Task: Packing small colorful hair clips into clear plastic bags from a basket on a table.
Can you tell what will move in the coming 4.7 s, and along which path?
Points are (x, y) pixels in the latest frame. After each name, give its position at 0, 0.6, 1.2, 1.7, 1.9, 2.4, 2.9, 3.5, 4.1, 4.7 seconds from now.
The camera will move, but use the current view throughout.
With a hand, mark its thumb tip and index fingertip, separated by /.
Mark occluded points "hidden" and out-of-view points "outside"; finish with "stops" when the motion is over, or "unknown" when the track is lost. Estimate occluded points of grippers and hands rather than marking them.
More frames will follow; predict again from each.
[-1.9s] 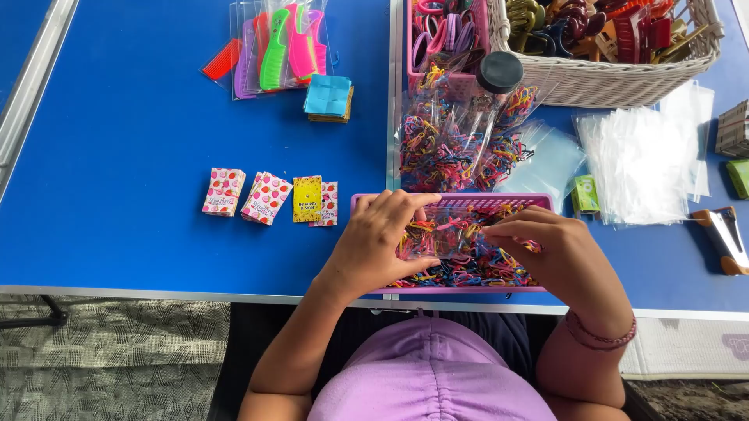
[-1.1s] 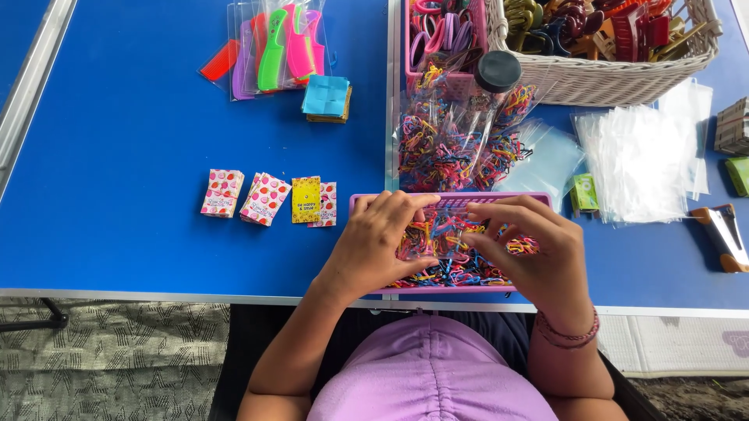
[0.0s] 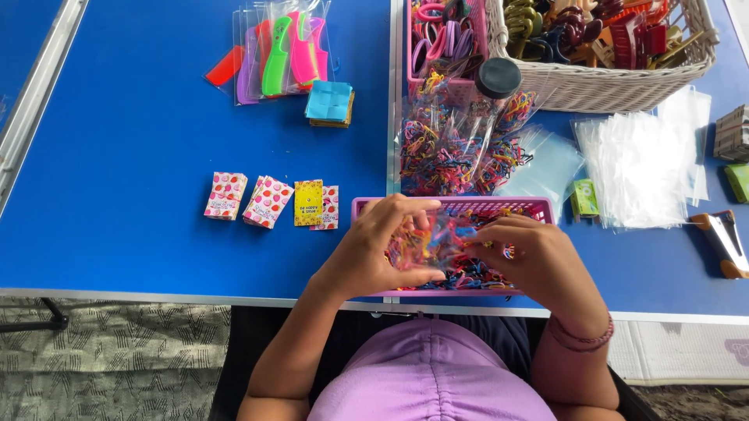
right hand: (474, 248)/(476, 245) (462, 244)/(468, 228) (478, 237)/(469, 222) (451, 264)/(451, 255) (479, 246)/(468, 239) (473, 241)/(477, 224) (475, 240)/(466, 238) (492, 255)/(483, 246) (495, 242)/(494, 229) (486, 242)/(492, 236)

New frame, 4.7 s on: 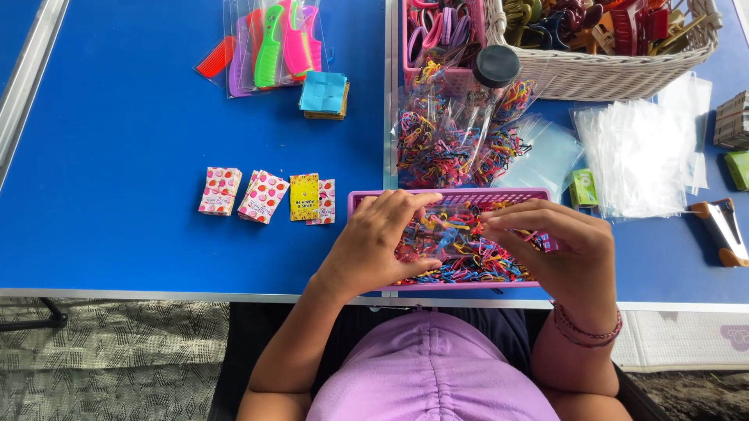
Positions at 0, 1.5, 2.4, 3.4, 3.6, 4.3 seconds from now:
clear plastic bag of colorful hair clips: (435, 233) (433, 233) (432, 234) (419, 233) stops
right hand: (485, 236)/(491, 230) (475, 237)/(478, 220) (482, 234)/(470, 231) (437, 257)/(419, 256) (442, 255)/(415, 260) (512, 224)/(504, 221)

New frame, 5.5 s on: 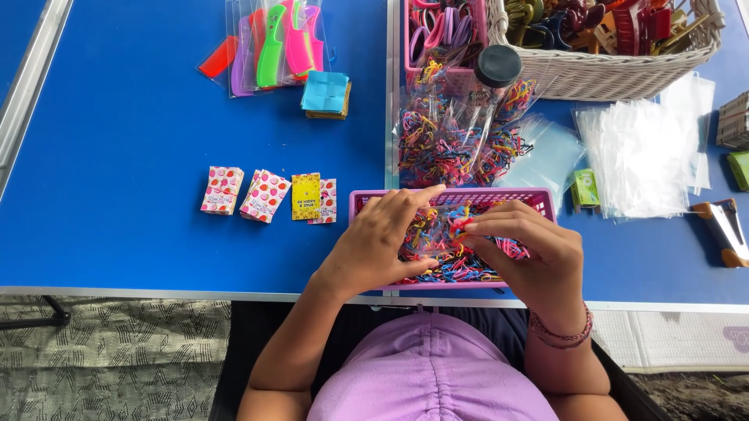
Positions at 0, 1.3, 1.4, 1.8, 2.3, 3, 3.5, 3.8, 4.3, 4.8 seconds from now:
clear plastic bag of colorful hair clips: (433, 232) (422, 239) (422, 240) (432, 232) (437, 221) (438, 223) (439, 224) (439, 224) (440, 225) (430, 210)
pinch of colorful hair clips: hidden hidden hidden hidden hidden hidden (513, 214) (537, 213) (494, 216) hidden
left hand: (439, 261)/(443, 192) (433, 265)/(449, 198) (434, 264)/(449, 196) (431, 258)/(440, 191) (426, 247)/(418, 194) (424, 248)/(421, 192) (426, 249)/(423, 192) (428, 247)/(423, 192) (435, 251)/(425, 192) (428, 243)/(413, 184)
right hand: (463, 240)/(466, 234) (428, 278)/(427, 256) (441, 258)/(430, 260) (465, 251)/(452, 258) (520, 212)/(516, 210) (499, 238)/(494, 226) (521, 228)/(525, 216) (535, 229)/(550, 219) (500, 233)/(500, 227) (520, 227)/(518, 223)

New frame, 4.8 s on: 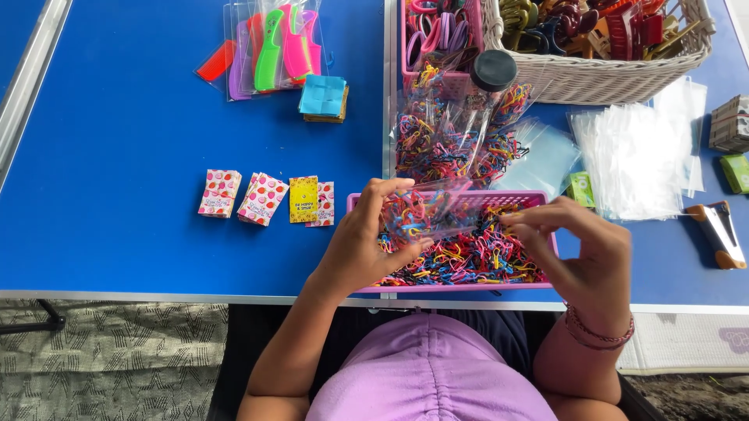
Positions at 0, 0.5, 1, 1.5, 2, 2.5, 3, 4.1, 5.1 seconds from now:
clear plastic bag of colorful hair clips: (427, 212) (432, 218) (437, 219) (441, 221) (437, 226) (424, 217) (428, 219) (437, 226) (427, 231)
left hand: (425, 244)/(410, 186) (423, 245)/(415, 188) (427, 246)/(417, 190) (430, 248)/(420, 193) (424, 252)/(425, 196) (428, 243)/(397, 195) (427, 245)/(411, 184) (428, 247)/(417, 198) (429, 255)/(419, 202)
right hand: (517, 228)/(514, 224) (472, 254)/(485, 242) (499, 239)/(493, 222) (508, 224)/(525, 219) (498, 232)/(485, 227) (497, 224)/(486, 208) (462, 258)/(466, 242) (491, 240)/(483, 229) (462, 302)/(445, 242)

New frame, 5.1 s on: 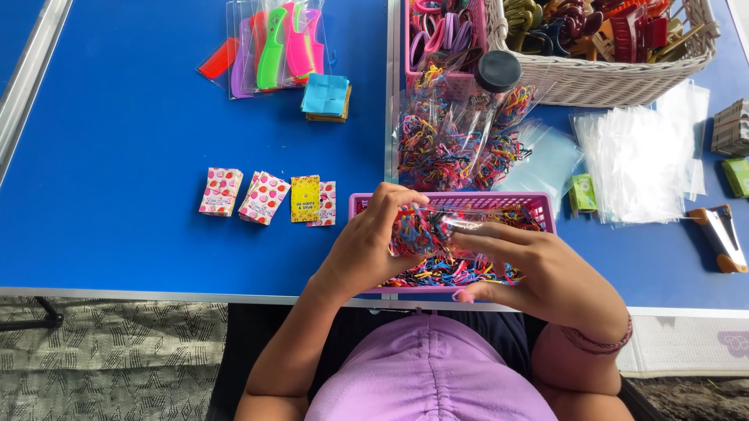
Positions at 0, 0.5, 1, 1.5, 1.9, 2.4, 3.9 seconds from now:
right hand: (465, 303)/(448, 243) (478, 298)/(446, 247) (494, 242)/(494, 237) (483, 234)/(463, 233) (504, 215)/(501, 214) (477, 242)/(476, 237) (493, 238)/(495, 237)

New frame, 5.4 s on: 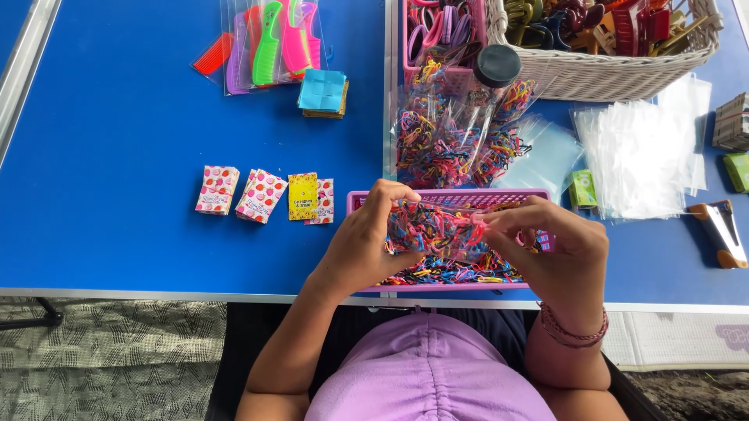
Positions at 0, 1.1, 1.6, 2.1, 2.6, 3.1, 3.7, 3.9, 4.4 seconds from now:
right hand: (479, 234)/(486, 224) (514, 213)/(504, 212) (480, 243)/(463, 241) (533, 220)/(542, 219) (486, 240)/(464, 228) (490, 225)/(480, 215) (487, 241)/(479, 236) (503, 233)/(495, 214) (478, 233)/(499, 233)

